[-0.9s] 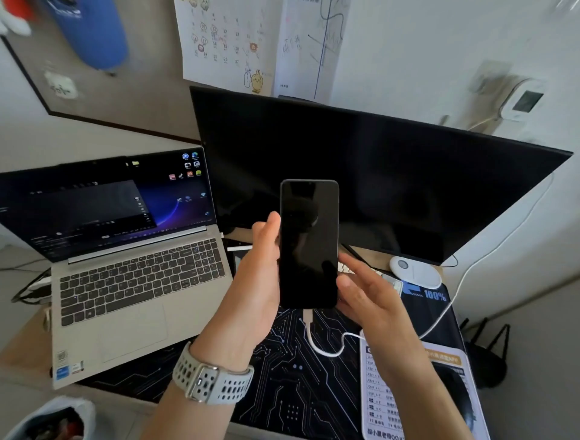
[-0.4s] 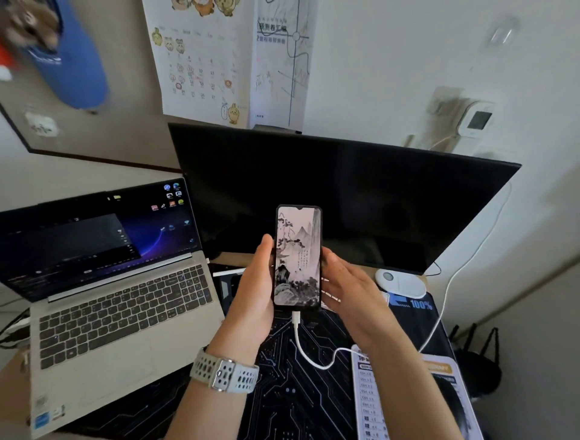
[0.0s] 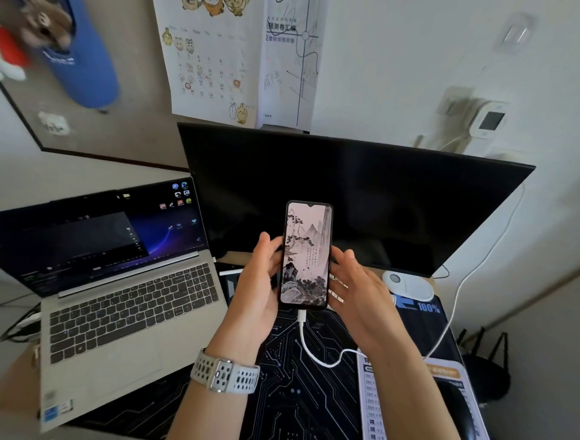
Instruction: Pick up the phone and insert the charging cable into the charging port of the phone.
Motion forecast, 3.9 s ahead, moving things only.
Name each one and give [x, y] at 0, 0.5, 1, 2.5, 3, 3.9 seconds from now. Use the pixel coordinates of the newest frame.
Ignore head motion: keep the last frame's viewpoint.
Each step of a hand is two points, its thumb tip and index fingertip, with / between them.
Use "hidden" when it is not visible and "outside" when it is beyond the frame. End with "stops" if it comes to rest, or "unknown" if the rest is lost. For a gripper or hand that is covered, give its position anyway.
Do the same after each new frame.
black smartphone: [306, 254] [303, 254] [302, 253] [291, 329] [291, 366] [294, 359]
white charging cable: [322, 364] [319, 362] [318, 359] [306, 436] outside outside
left hand: [269, 232]/[296, 236] [263, 232]/[289, 234] [262, 231]/[286, 233] [276, 303]/[288, 315] [272, 342]/[282, 350] [280, 331]/[287, 342]
right hand: [344, 250]/[326, 246] [340, 252]/[321, 245] [335, 252]/[321, 244] [308, 335]/[304, 322] [302, 371]/[304, 362] [300, 368]/[299, 358]

